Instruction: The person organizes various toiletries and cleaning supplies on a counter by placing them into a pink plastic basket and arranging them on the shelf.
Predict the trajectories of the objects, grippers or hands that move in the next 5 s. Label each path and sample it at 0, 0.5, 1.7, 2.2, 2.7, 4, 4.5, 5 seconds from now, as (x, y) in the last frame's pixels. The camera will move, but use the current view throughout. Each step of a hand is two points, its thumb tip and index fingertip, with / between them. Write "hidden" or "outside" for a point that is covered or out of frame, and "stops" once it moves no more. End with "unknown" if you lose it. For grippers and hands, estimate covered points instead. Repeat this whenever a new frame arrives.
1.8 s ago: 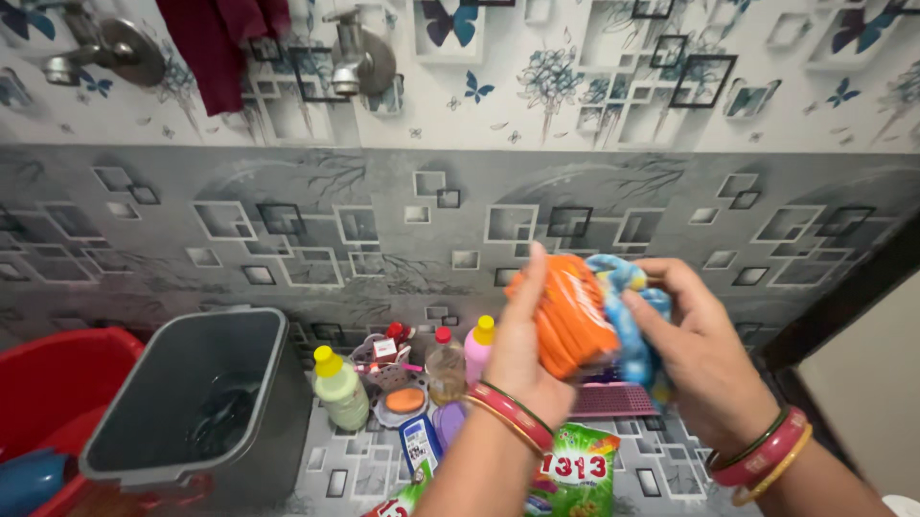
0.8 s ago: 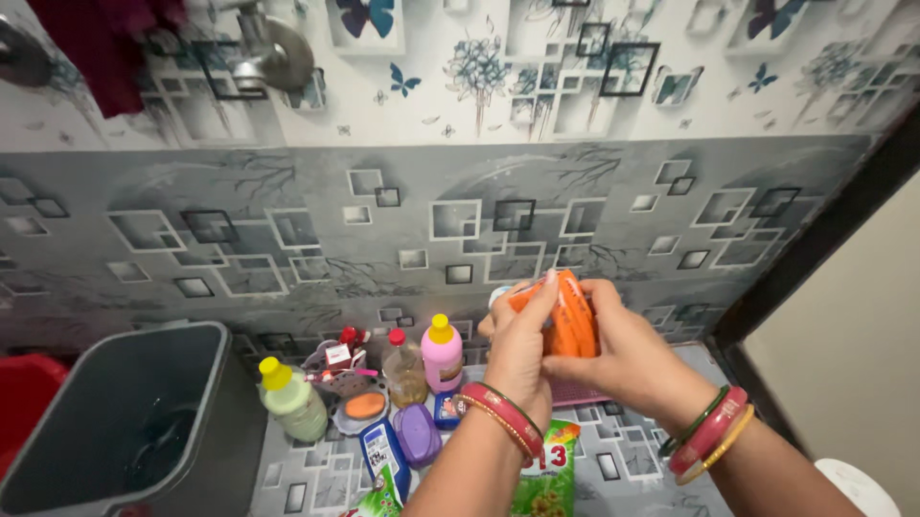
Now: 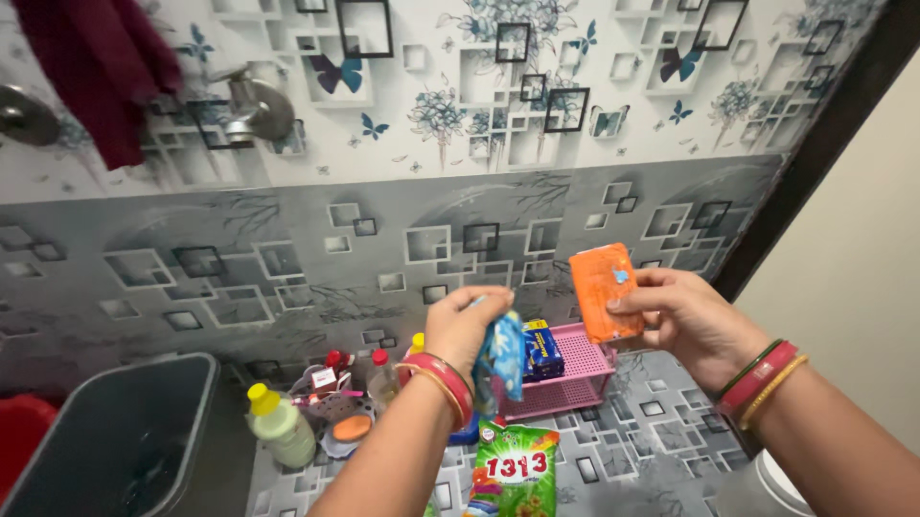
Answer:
orange soap pack: (605, 293) (595, 328) (520, 341) (522, 330) (517, 333) stops
blue floral cloth: (502, 359) hidden (528, 405) (530, 402) (530, 416) hidden hidden hidden
stack of blue Mahabar soap bars: (542, 350) (542, 350) (542, 350) (548, 350) (544, 351) (553, 340) (561, 339) (563, 334)
left hand: (508, 299)/(506, 294) (520, 389)/(519, 367) (526, 395)/(499, 337) (528, 396)/(514, 337) (525, 400)/(523, 348) (499, 395)/(509, 367) stops
right hand: (613, 302)/(605, 288) (596, 322)/(594, 330) (523, 366)/(530, 337) (565, 358)/(562, 333) (551, 372)/(552, 343) (553, 376)/(571, 338) (569, 374)/(570, 331) (555, 363)/(588, 353)

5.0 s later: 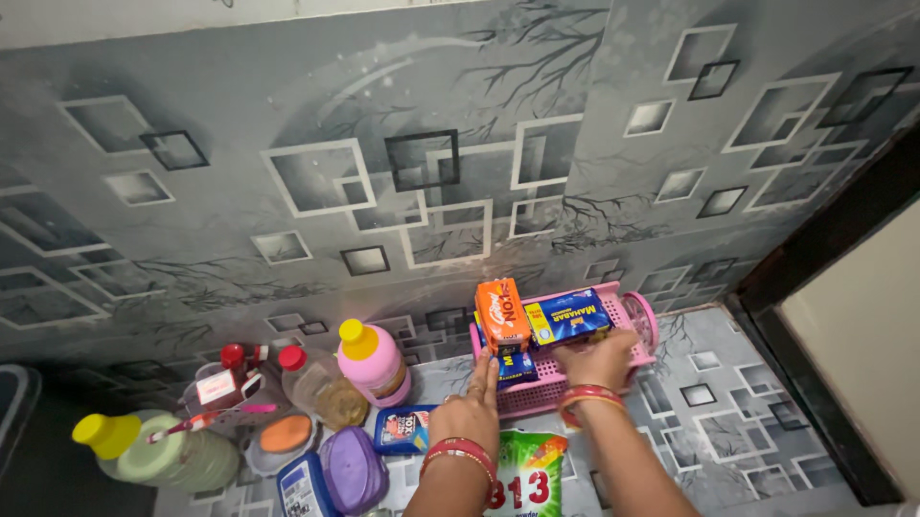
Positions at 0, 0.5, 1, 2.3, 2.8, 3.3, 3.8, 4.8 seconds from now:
orange soap pack: (502, 314) (502, 314) (502, 314) (495, 316) (493, 305) (571, 339) (582, 340) (582, 340)
stack of blue Mahabar soap bars: (566, 317) (555, 307) (539, 317) stops
blue Mahabar soap bar: (513, 365) (513, 365) (513, 365) (513, 365) (513, 365) (513, 365) (513, 365) (477, 333)
left hand: (474, 408)/(489, 361) (475, 413)/(487, 363) (467, 425)/(486, 363) (465, 407)/(481, 369) (467, 412)/(471, 386) (463, 410)/(480, 372) (463, 411)/(481, 369) (448, 416)/(467, 375)
right hand: (553, 348)/(602, 333) (541, 333)/(590, 309) (492, 338)/(534, 329) (499, 348)/(509, 325) (475, 349)/(485, 303) (588, 354)/(578, 334) (556, 349)/(554, 333) (483, 371)/(516, 339)

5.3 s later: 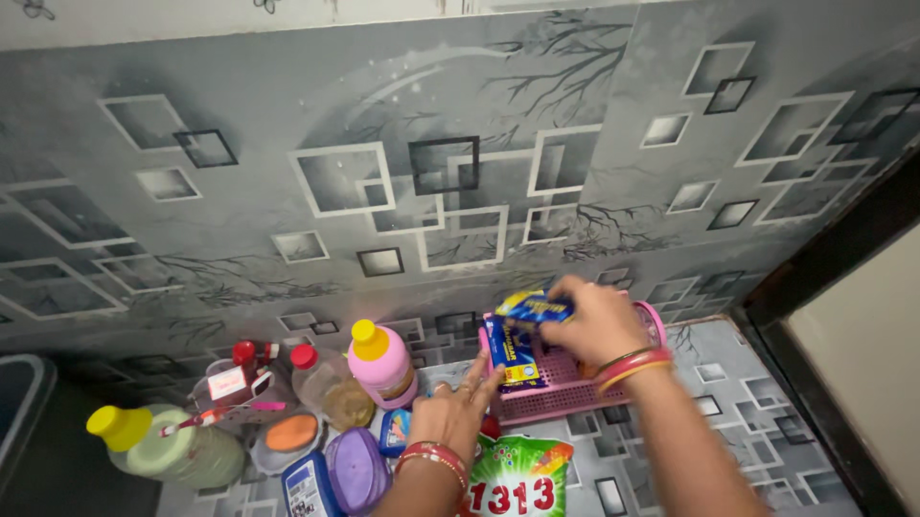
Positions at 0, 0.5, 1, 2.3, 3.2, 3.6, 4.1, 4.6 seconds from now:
orange soap pack: (621, 349) (621, 349) (621, 349) (602, 355) (510, 355) (501, 333) stops
blue Mahabar soap bar: (536, 307) (556, 304) (559, 300) (574, 305) stops
left hand: (458, 428)/(487, 367) (462, 413)/(488, 370) (465, 412)/(488, 369) (466, 411)/(486, 372) (470, 413)/(486, 374) stops
right hand: (548, 331)/(557, 296) (586, 319)/(565, 293) (557, 332)/(537, 316) (589, 379)/(633, 308) (501, 383)/(528, 349) (512, 362)/(514, 321) (533, 357)/(527, 334) (595, 347)/(613, 298)

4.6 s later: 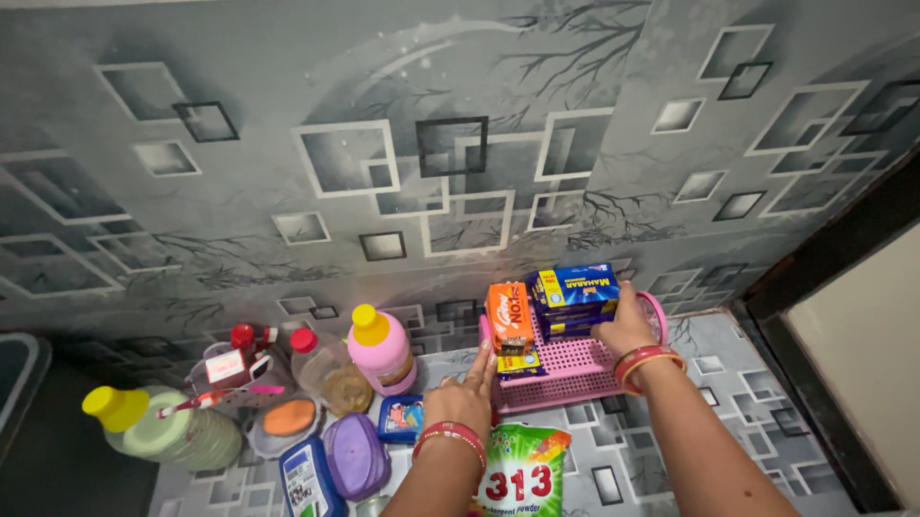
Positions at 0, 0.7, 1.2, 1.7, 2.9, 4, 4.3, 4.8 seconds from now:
blue floral cloth: hidden hidden hidden (493, 401) (437, 430) (449, 417) (428, 342) (546, 295)
purple soap case: (355, 457) (355, 457) (355, 457) (355, 457) (340, 443) (334, 431) (376, 382) (502, 386)
left hand: (469, 402)/(488, 356) (467, 403)/(488, 355) (467, 412)/(490, 363) (479, 354)/(474, 348) (396, 451)/(382, 443) (383, 453)/(313, 412) (420, 376)/(346, 334) (577, 384)/(492, 284)
right hand: (596, 331)/(615, 283) (596, 332)/(601, 287) (503, 344)/(491, 319) (512, 335)/(508, 317) (435, 417)/(428, 399) (442, 405)/(432, 382) (434, 364)/(428, 317) (555, 304)/(545, 267)

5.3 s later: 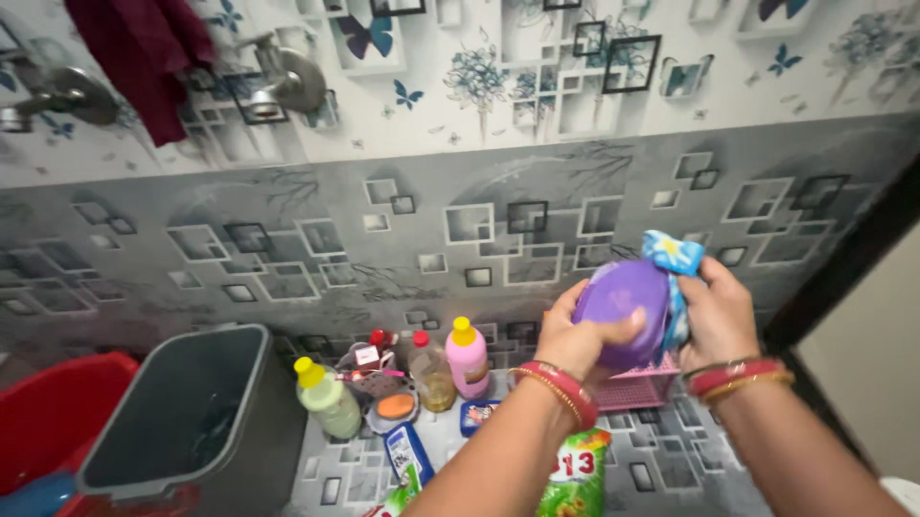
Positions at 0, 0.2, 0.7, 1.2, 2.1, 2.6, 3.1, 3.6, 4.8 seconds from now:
blue floral cloth: (673, 276) (611, 283) (700, 308) (716, 312) (671, 361) (669, 373) (655, 365) stops
purple soap case: (624, 312) (589, 275) (620, 270) (673, 267) (659, 335) (656, 346) (653, 334) (655, 342) (659, 342)
left hand: (641, 322)/(602, 280) (597, 264)/(583, 257) (631, 276)/(598, 249) (670, 296)/(626, 269) (607, 432)/(595, 382) (615, 437)/(595, 385) (585, 454)/(594, 386) (612, 441)/(595, 390) (605, 433)/(598, 385)
right hand: (671, 273)/(663, 255) (623, 306)/(623, 285) (700, 287)/(685, 278) (703, 285)/(699, 283) (671, 349)/(682, 334) (669, 356)/(674, 345) (648, 355)/(661, 328) (641, 375)/(667, 333) (659, 376)/(671, 350)

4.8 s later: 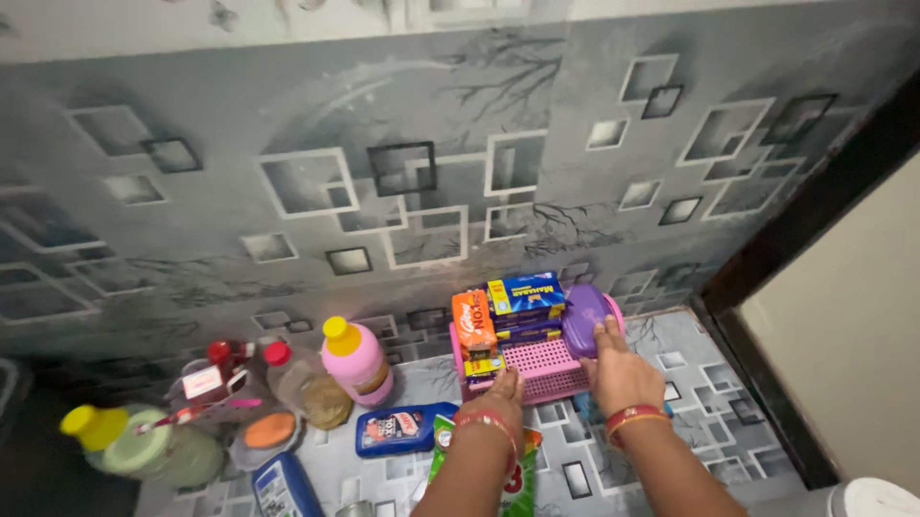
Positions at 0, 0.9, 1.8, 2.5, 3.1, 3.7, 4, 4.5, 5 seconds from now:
blue floral cloth: (586, 406) (320, 368) (373, 417) (350, 404) (399, 473) (411, 477) stops
clear bottle with red cap: (308, 386) (308, 386) (307, 374) (290, 366) (329, 406) (269, 413) (296, 444) stops
blue toilet cleaner bottle: (402, 428) (402, 428) (402, 428) (402, 428) (406, 427) (401, 455) (415, 446) (413, 455) (409, 442)
left hand: (525, 440)/(516, 376) (315, 290)/(409, 326) (344, 429)/(334, 412) (296, 376)/(290, 347) (315, 402)/(306, 381) (305, 417)/(313, 401) (362, 450)/(372, 440) (361, 516)/(349, 478) (381, 493)/(352, 462)
right hand: (587, 361)/(601, 327) (358, 366)/(348, 339) (389, 386)/(393, 384) (358, 381)/(379, 327) (407, 464)/(395, 404) (431, 461)/(418, 423) (449, 461)/(430, 428) (449, 472)/(427, 430) (444, 479)/(424, 426)

